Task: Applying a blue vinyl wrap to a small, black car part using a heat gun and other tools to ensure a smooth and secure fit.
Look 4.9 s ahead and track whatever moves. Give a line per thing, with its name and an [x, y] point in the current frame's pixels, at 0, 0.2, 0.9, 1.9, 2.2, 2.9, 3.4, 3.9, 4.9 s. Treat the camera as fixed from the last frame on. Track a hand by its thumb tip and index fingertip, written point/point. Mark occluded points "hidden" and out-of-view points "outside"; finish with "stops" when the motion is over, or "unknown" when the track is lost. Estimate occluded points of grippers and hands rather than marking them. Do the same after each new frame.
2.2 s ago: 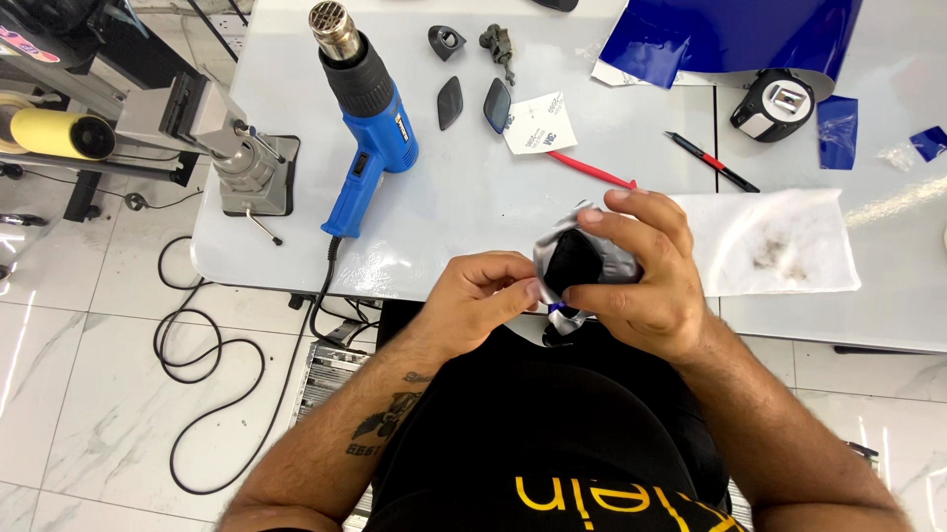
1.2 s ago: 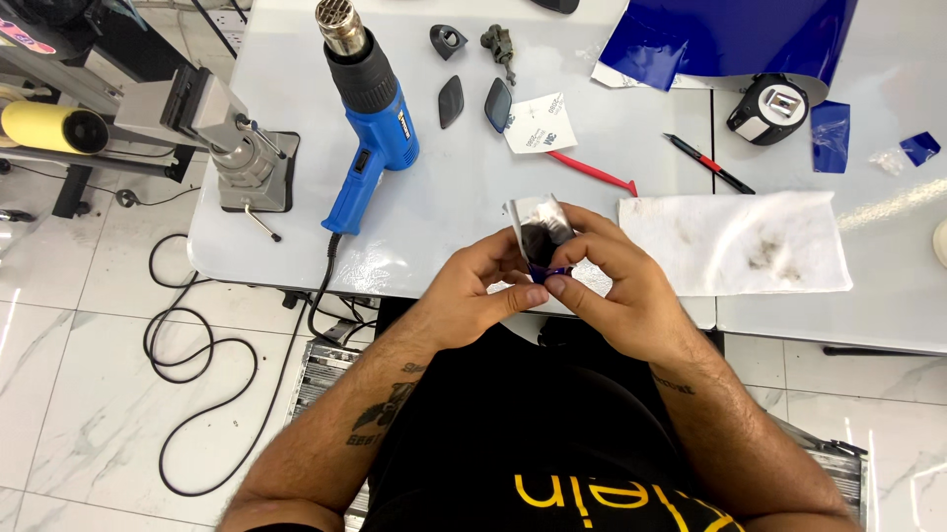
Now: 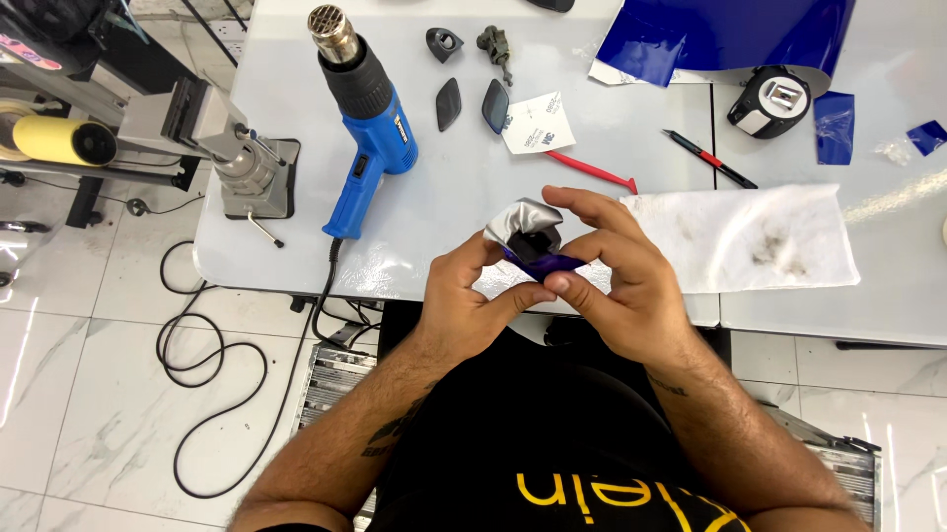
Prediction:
small black car part with blue vinyl wrap: [531, 242] [526, 237] [525, 270] [517, 270] [529, 263] [550, 267] [558, 269] [547, 261] [561, 280]
left hand: [551, 286]/[540, 244] [554, 282]/[535, 223] [547, 312]/[525, 216] [499, 262]/[498, 250] [501, 256]/[498, 248] [507, 253]/[515, 258] [527, 270]/[540, 271] [531, 293]/[557, 291] [508, 293]/[523, 289]
right hand: [548, 280]/[548, 275] [546, 268]/[548, 261] [562, 270]/[532, 275] [542, 272]/[539, 238] [519, 260]/[522, 254] [537, 253]/[539, 246] [547, 257]/[545, 253] [556, 253]/[549, 249] [544, 285]/[539, 281]

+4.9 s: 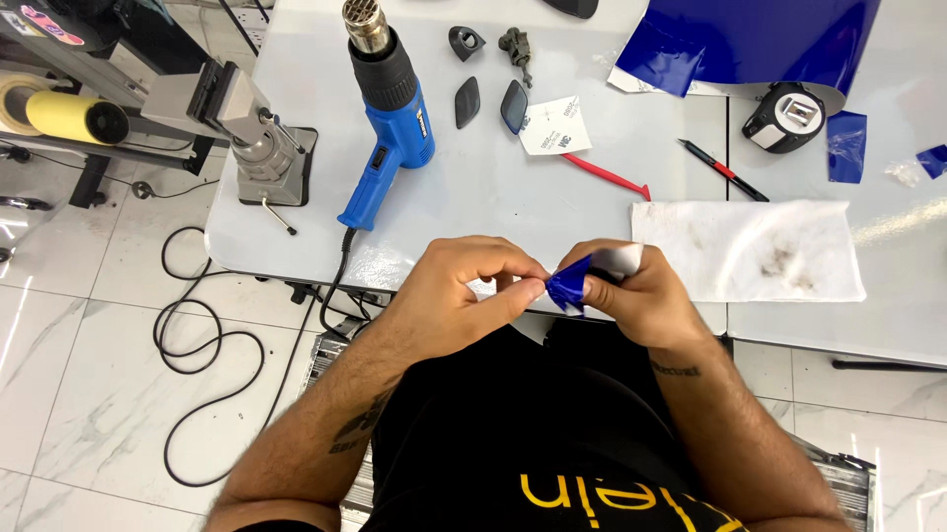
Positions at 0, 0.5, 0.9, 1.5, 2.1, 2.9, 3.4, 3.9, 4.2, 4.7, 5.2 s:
small black car part with blue vinyl wrap: [583, 278] [567, 280] [573, 269] [559, 248] [563, 246] [565, 244] stops
left hand: [532, 287]/[547, 284] [540, 288]/[540, 258] [535, 310]/[519, 297] [536, 288]/[522, 275] [540, 273]/[529, 278] [556, 265]/[548, 264] [546, 255]/[546, 264] [568, 251]/[568, 258] [573, 250]/[571, 260] [565, 277]/[569, 263] [551, 261]/[553, 255]
right hand: [564, 283]/[558, 278] [561, 287]/[545, 259] [609, 268]/[551, 246] [558, 261]/[546, 242] [558, 254]/[555, 236] [575, 240]/[562, 242] [571, 239]/[567, 246] [593, 248]/[614, 192] [592, 264]/[613, 191] [592, 249]/[588, 202] [568, 251]/[586, 213]

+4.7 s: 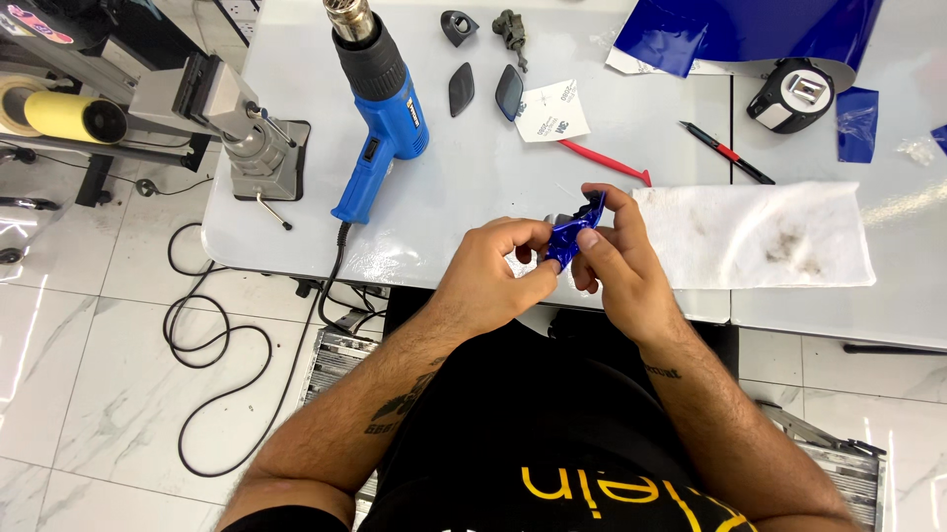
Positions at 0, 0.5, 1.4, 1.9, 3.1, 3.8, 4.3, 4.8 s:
small black car part with blue vinyl wrap: [570, 232] [563, 228] [565, 234] [566, 237] [570, 224] [584, 258] [585, 280] [581, 261]
left hand: [559, 267]/[564, 252] [546, 251]/[548, 244] [558, 257]/[546, 259] [565, 251]/[545, 265] [567, 242]/[561, 222] [581, 247]/[587, 218] [563, 265]/[581, 261] [572, 264]/[580, 279]
right hand: [588, 238]/[585, 189] [563, 241]/[582, 200] [567, 249]/[585, 205] [577, 248]/[587, 212] [578, 248]/[587, 183] [593, 277]/[574, 224] [589, 304]/[583, 238] [602, 335]/[609, 207]

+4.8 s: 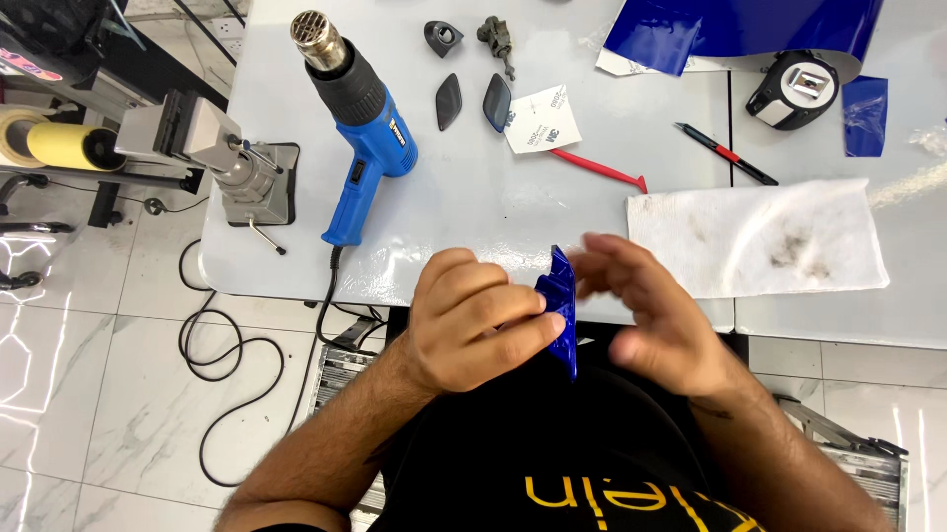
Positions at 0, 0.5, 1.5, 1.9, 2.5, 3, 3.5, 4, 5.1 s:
small black car part with blue vinyl wrap: [561, 304] [573, 290] [568, 297] [580, 309] [559, 303] [578, 302] [567, 294] [562, 292] [559, 302]
left hand: [551, 308]/[561, 322] [536, 280]/[525, 248] [559, 288]/[554, 290] [577, 301]/[569, 305] [584, 330]/[591, 282] [579, 294]/[569, 297] [559, 289]/[569, 227] [575, 284]/[555, 284] [569, 325]/[547, 315]
right hand: [589, 374]/[592, 238] [590, 307]/[579, 284] [571, 326]/[566, 297] [573, 334]/[570, 312] [566, 329]/[566, 316] [565, 327]/[566, 312] [561, 310]/[561, 307] [557, 311]/[559, 309] [560, 301]/[561, 305]

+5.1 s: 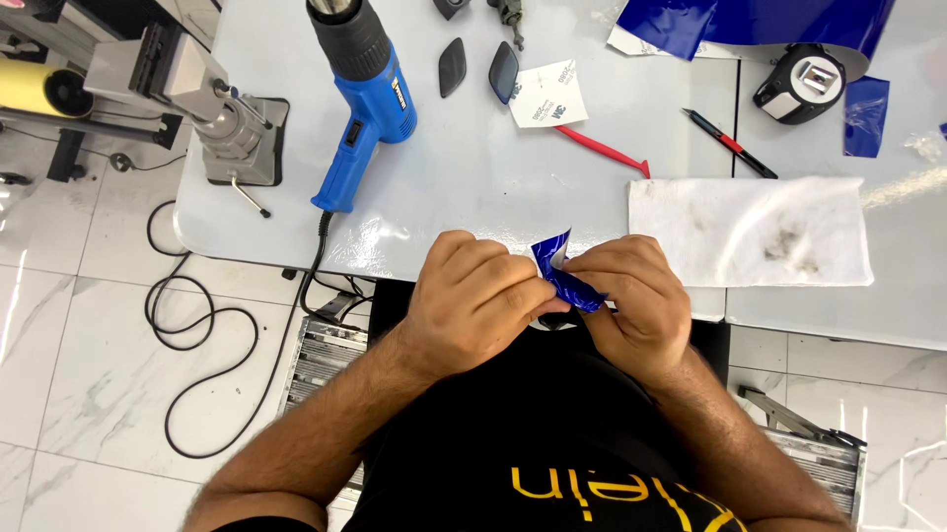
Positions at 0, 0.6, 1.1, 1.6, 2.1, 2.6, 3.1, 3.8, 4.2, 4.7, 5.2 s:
small black car part with blue vinyl wrap: [567, 276] [573, 290] [555, 270] [554, 260] [537, 246] [551, 249] [540, 245] [534, 239] [540, 246] [531, 237] [533, 247]
left hand: [578, 300]/[556, 289] [569, 310]/[545, 299] [543, 281]/[569, 247] [544, 285]/[549, 223] [539, 275]/[532, 216] [554, 277]/[539, 209] [530, 247]/[536, 207] [525, 242]/[540, 207] [522, 259]/[531, 193] [522, 252]/[527, 208] [520, 238]/[536, 222]
right hand: [565, 277]/[567, 280] [568, 292]/[572, 296] [568, 297]/[568, 286] [555, 290]/[565, 272] [547, 256]/[553, 258] [557, 293]/[564, 208] [549, 237]/[544, 249] [542, 243]/[532, 252] [548, 228]/[536, 238] [538, 240]/[531, 249] [540, 250]/[531, 258]

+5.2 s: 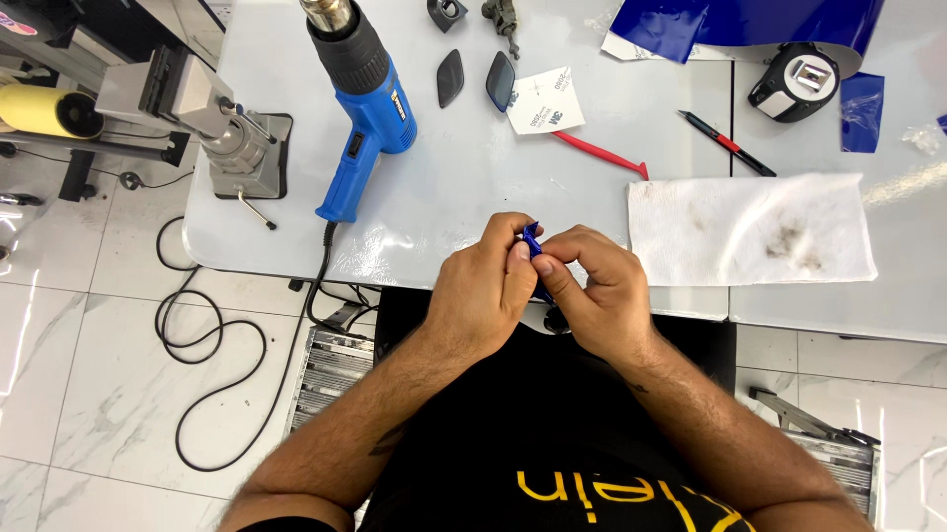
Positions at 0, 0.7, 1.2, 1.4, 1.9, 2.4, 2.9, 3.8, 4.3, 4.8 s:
small black car part with blue vinyl wrap: [533, 250] [530, 238] [532, 239] [529, 246] [525, 248] [529, 265] [543, 296] [547, 291] [538, 287] [539, 285]
left hand: [519, 241]/[535, 226] [529, 251]/[537, 215] [527, 254]/[536, 215] [530, 259]/[538, 221] [524, 260]/[532, 227] [503, 256]/[526, 219] [524, 274]/[561, 255] [528, 265]/[551, 248] [519, 264]/[549, 256] [520, 268]/[550, 260]
right hand: [539, 253]/[531, 261] [531, 247]/[526, 256] [527, 254]/[529, 260] [530, 257]/[532, 259] [531, 249]/[531, 254] [549, 247]/[537, 247] [548, 266]/[550, 255] [555, 257]/[548, 268] [551, 259]/[548, 260] [551, 257]/[551, 251]

